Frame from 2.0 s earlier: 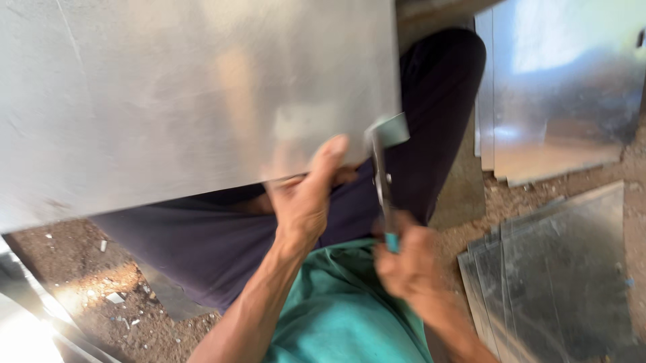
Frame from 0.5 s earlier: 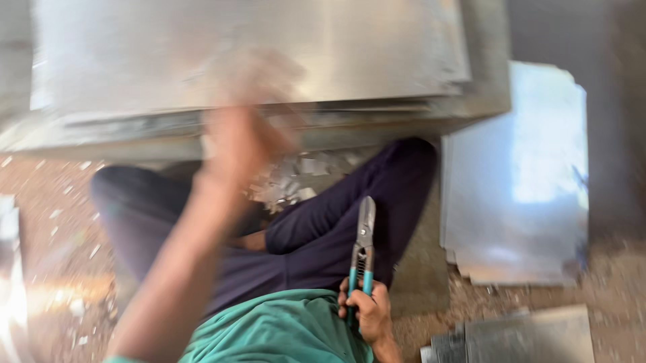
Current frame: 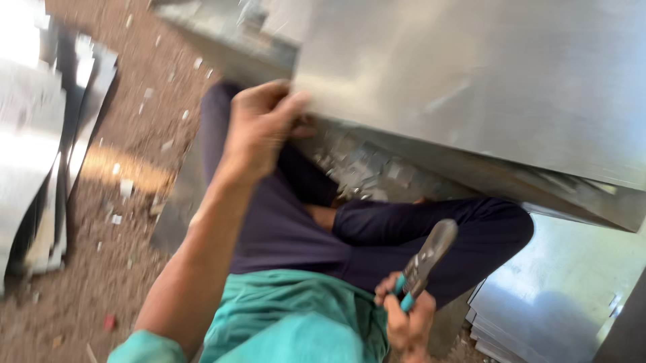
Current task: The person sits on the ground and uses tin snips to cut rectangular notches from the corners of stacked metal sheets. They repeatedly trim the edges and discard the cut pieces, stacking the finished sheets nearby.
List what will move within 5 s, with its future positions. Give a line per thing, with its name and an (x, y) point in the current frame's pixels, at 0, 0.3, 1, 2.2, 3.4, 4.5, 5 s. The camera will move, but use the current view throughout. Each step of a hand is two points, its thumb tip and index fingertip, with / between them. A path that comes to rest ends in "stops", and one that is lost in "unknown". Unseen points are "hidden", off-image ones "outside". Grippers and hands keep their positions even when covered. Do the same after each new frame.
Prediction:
tin snips with teal handles: (419, 268) (354, 232) (335, 197) (412, 226) (371, 242) (346, 206) (401, 237)
galvanized metal sheet: (474, 76) (417, 63) (373, 74) (353, 86) (439, 88) (413, 83) (348, 61)
left hand: (318, 103)/(312, 98) (301, 141)/(305, 139) (293, 144)/(297, 144) (420, 177)/(419, 172) (317, 147)/(321, 147) (339, 70)/(318, 109) (415, 158)/(413, 161)
right hand: (388, 302)/(384, 289) (349, 290)/(338, 253) (324, 251)/(318, 237) (383, 270)/(380, 240) (364, 294)/(356, 271) (335, 248)/(334, 252) (374, 275)/(372, 246)

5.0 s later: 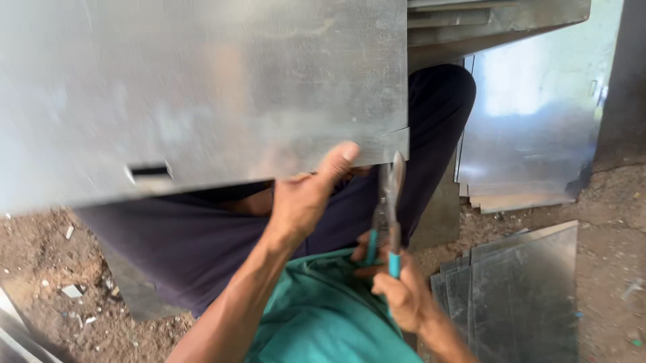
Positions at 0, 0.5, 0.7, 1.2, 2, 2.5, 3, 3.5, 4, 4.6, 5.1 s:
tin snips with teal handles: (388, 219) (385, 197) (383, 197) (411, 208) (329, 233) (298, 215) (336, 223) (385, 206) (389, 187) (407, 203) (412, 225)
galvanized metal sheet: (202, 91) (217, 85) (217, 79) (157, 78) (283, 52) (243, 67) (298, 61) (232, 74) (241, 62) (257, 83) (291, 86)
left hand: (348, 151)/(350, 149) (365, 152)/(366, 145) (367, 147)/(363, 139) (357, 187)/(345, 170) (207, 201)/(216, 193) (197, 197)/(211, 188) (198, 117)/(222, 157) (372, 144)/(370, 136) (376, 144)/(374, 137) (393, 180)/(377, 157) (111, 163)/(134, 159)
right hand: (378, 277)/(364, 241) (369, 253)/(359, 237) (373, 241)/(371, 234) (398, 258)/(395, 252) (342, 298)/(318, 262) (307, 280)/(295, 255) (353, 275)/(342, 262) (368, 262)/(352, 230) (376, 239)/(367, 234) (400, 253)/(398, 246) (401, 274)/(392, 267)

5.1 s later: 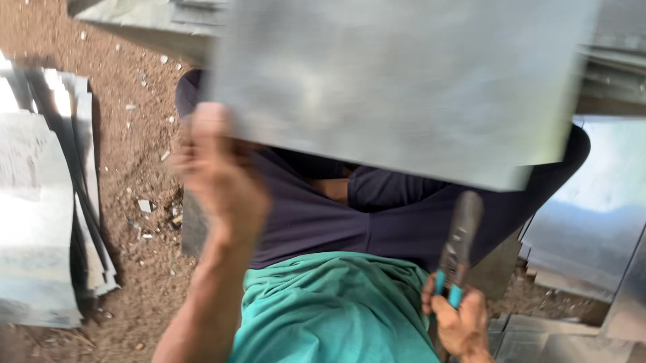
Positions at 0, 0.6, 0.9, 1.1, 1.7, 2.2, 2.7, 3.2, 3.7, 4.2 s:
tin snips with teal handles: (456, 254) (363, 189) (370, 178) (373, 187) (458, 208) (477, 201) (474, 260) (448, 241) (516, 275) (516, 275)
galvanized metal sheet: (404, 81) (423, 57) (426, 50) (421, 51) (336, 54) (378, 59) outside outside (644, 154) (627, 173)
galvanized metal sheet: (628, 292) (628, 292) (628, 292) (628, 292) (628, 292) (628, 292) (628, 292) (628, 292) (628, 292) outside
left hand: (229, 106)/(244, 109) (341, 142)/(348, 141) (343, 141)/(349, 141) (353, 70)/(340, 108) (436, 160)/(438, 154) (449, 163)/(450, 156) (431, 183)/(424, 159) (565, 248)/(544, 221) (542, 203)/(532, 170) (506, 246)/(513, 229)
right hand: (432, 298)/(424, 289) (373, 264)/(364, 226) (383, 252)/(378, 241) (383, 249)/(383, 250) (406, 268)/(400, 232) (407, 252)/(400, 239) (421, 285)/(420, 274) (386, 274)/(382, 271) (457, 292)/(451, 286) (591, 324)/(583, 313)

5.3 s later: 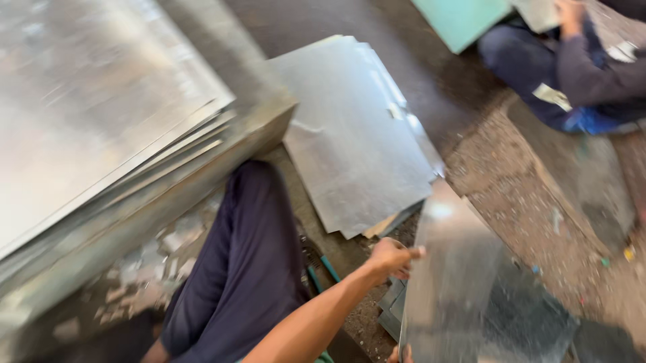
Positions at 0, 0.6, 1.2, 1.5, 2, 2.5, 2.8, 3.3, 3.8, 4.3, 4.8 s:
tin snips with teal handles: (317, 266) (317, 266) (317, 266) (319, 269) (319, 290) (235, 354) outside (170, 346) outside outside outside
galvanized metal sheet: (459, 287) (493, 266) (60, 198) (63, 159) (63, 159) (63, 159) (63, 159) (63, 159) (82, 171) (76, 194) (80, 201)
left hand: (437, 252)/(424, 258) (460, 307)/(451, 306) (184, 226)/(185, 218) (227, 232)/(241, 235) (218, 271)/(224, 260) (286, 301)/(306, 324) (289, 311)/(310, 331) (65, 344)/(107, 324) (74, 316)/(91, 301) (55, 318)/(70, 302) (49, 318)/(64, 304)
right hand: (472, 311)/(470, 311) (434, 326)/(432, 328) (331, 262)/(344, 249) (349, 267)/(346, 273) (359, 274)/(356, 271) (352, 295)/(351, 286) (335, 273)/(336, 260) (302, 320)/(291, 304) (243, 358)/(224, 322) outside/(196, 334) (203, 347)/(202, 336)

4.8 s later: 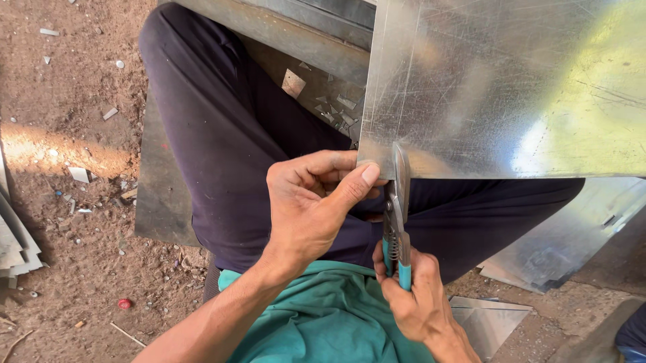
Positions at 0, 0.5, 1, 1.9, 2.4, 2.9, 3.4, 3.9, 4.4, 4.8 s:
tin snips with teal handles: (397, 220) (436, 249) (437, 233) (442, 237) (388, 235) (383, 220) (388, 208) (446, 237) (457, 230) (456, 225)
galvanized metal sheet: (510, 89) (444, 78) (348, 68) (360, 72) (508, 69) (475, 67) (476, 80) (355, 31) (381, 60) (389, 50)
left hand: (369, 168)/(374, 159) (399, 118)/(395, 161) (451, 181)/(445, 168) (287, 148)/(279, 100) (342, 163)/(346, 157) (341, 159)/(348, 153) (343, 161)/(350, 158) (419, 129)/(411, 143) (484, 176)/(480, 172) (494, 156)/(480, 151)
right hand: (388, 282)/(378, 263) (431, 309)/(406, 277) (408, 290)/(400, 241) (426, 281)/(423, 276) (384, 296)/(364, 249) (377, 292)/(360, 237) (384, 265)/(378, 260) (424, 294)/(414, 245) (426, 286)/(418, 242) (440, 267)/(445, 255)

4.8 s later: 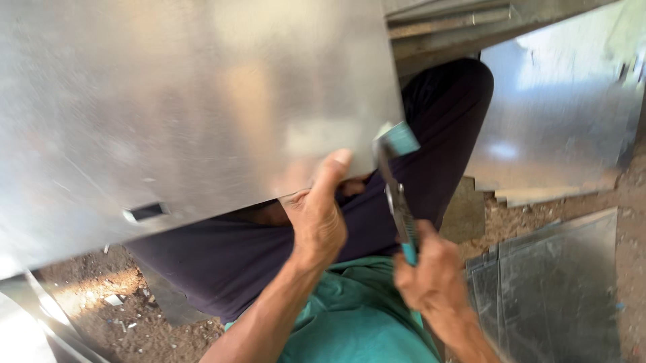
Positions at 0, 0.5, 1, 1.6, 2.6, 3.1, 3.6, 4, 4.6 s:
tin snips with teal handles: (398, 202) (401, 210) (328, 236) (293, 219) (372, 215) (373, 199) (389, 214) (328, 223) (300, 208)
galvanized metal sheet: (197, 106) (160, 106) (277, 61) (201, 103) (212, 100) (213, 102) (207, 101) (289, 73) (269, 81)
left hand: (343, 140)/(344, 137) (157, 195)/(130, 161) (222, 206)/(230, 196) (191, 214)/(203, 204) (348, 155)/(344, 145) (341, 148)/(329, 132) (224, 162)/(227, 152) (219, 184)/(227, 175) (224, 178)/(231, 173)
right hand: (403, 248)/(407, 233) (409, 256)/(408, 250) (353, 307)/(327, 267) (310, 283)/(299, 258) (354, 277)/(342, 233) (361, 253)/(358, 245) (390, 260)/(389, 257) (345, 289)/(325, 258) (308, 279)/(293, 238)

